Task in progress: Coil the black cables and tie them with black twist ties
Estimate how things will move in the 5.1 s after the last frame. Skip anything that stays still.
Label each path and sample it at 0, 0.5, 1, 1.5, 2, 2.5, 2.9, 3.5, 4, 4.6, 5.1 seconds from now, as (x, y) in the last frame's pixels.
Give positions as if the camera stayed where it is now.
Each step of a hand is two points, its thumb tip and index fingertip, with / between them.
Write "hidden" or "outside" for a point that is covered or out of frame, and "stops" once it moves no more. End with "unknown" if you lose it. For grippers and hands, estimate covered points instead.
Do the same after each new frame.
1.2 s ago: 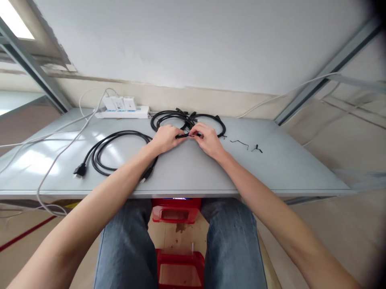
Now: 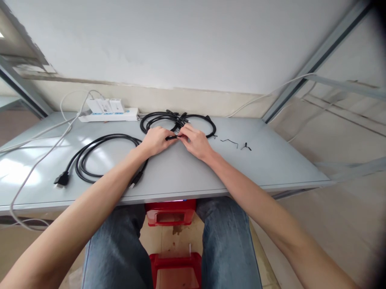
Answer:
right hand: (180, 136)/(178, 139) (180, 134)/(178, 139) (180, 135)/(181, 138) (173, 137)/(183, 138) (177, 137)/(182, 136) (176, 135)/(185, 140) (178, 133)/(186, 142) (176, 133)/(183, 141) (180, 136)/(180, 137) stops

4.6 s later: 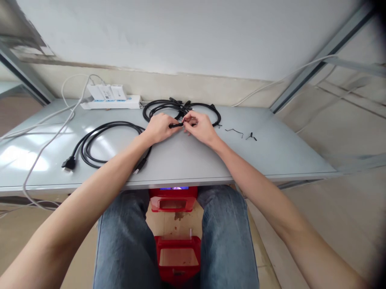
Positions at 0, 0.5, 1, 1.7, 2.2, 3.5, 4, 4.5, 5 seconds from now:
right hand: (181, 124)/(183, 123) (184, 125)/(185, 124) (186, 126)/(193, 128) (183, 124)/(181, 124) (181, 128)/(184, 128) (183, 132)/(188, 133) (180, 127)/(185, 128) (184, 125)/(183, 128) (183, 128)/(180, 127)

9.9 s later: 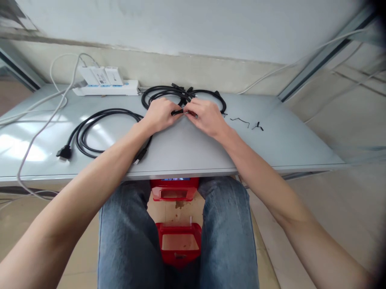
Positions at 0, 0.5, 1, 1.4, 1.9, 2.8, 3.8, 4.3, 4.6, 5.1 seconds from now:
right hand: (187, 111)/(182, 115) (187, 115)/(181, 117) (184, 107)/(183, 114) (186, 107)/(183, 112) (183, 105)/(184, 112) (185, 111)/(182, 114) (187, 109)/(183, 111) (185, 108)/(185, 110) (180, 107)/(186, 112) (180, 110)/(189, 111)

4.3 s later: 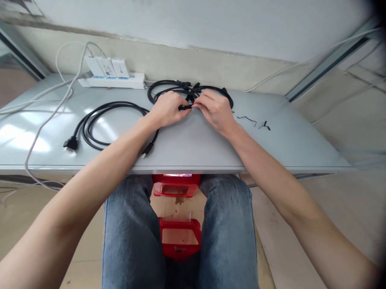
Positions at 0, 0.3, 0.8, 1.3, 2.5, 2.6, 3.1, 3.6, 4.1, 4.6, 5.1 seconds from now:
black coiled cable: (174, 99) (174, 99) (175, 99) (179, 97) (207, 83) (215, 78) (264, 94) (259, 103) stops
left hand: (191, 110)/(186, 114) (190, 110)/(184, 115) (191, 112)/(187, 114) (192, 107)/(188, 112) (186, 104)/(190, 103) (186, 103)/(191, 101) (183, 102)/(189, 104) (181, 99)/(188, 103) (175, 89)/(183, 95) (158, 118)/(148, 117) (149, 130)/(151, 112)
right hand: (193, 103)/(192, 106) (187, 102)/(193, 107) (187, 105)/(197, 107) (192, 92)/(198, 105) (212, 80)/(217, 86) (226, 73)/(229, 80) (283, 94)/(287, 92) (278, 103)/(280, 101) (249, 118)/(245, 113) (241, 120)/(237, 123) (243, 121)/(239, 124)

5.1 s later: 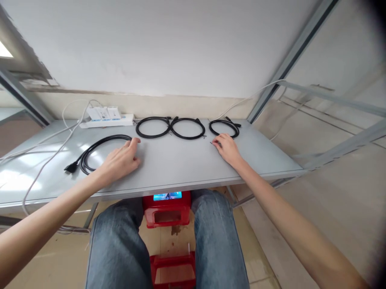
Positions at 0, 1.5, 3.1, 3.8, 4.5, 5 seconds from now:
black coiled cable: (107, 156) (162, 130) (158, 129) stops
wavy black twist tie: (213, 143) (212, 143) hidden (176, 134) stops
left hand: (136, 158)/(139, 143) (170, 144)/(180, 132) (172, 140)/(169, 144) (172, 141)/(174, 142) (168, 136)/(162, 144) (169, 141)/(166, 148)

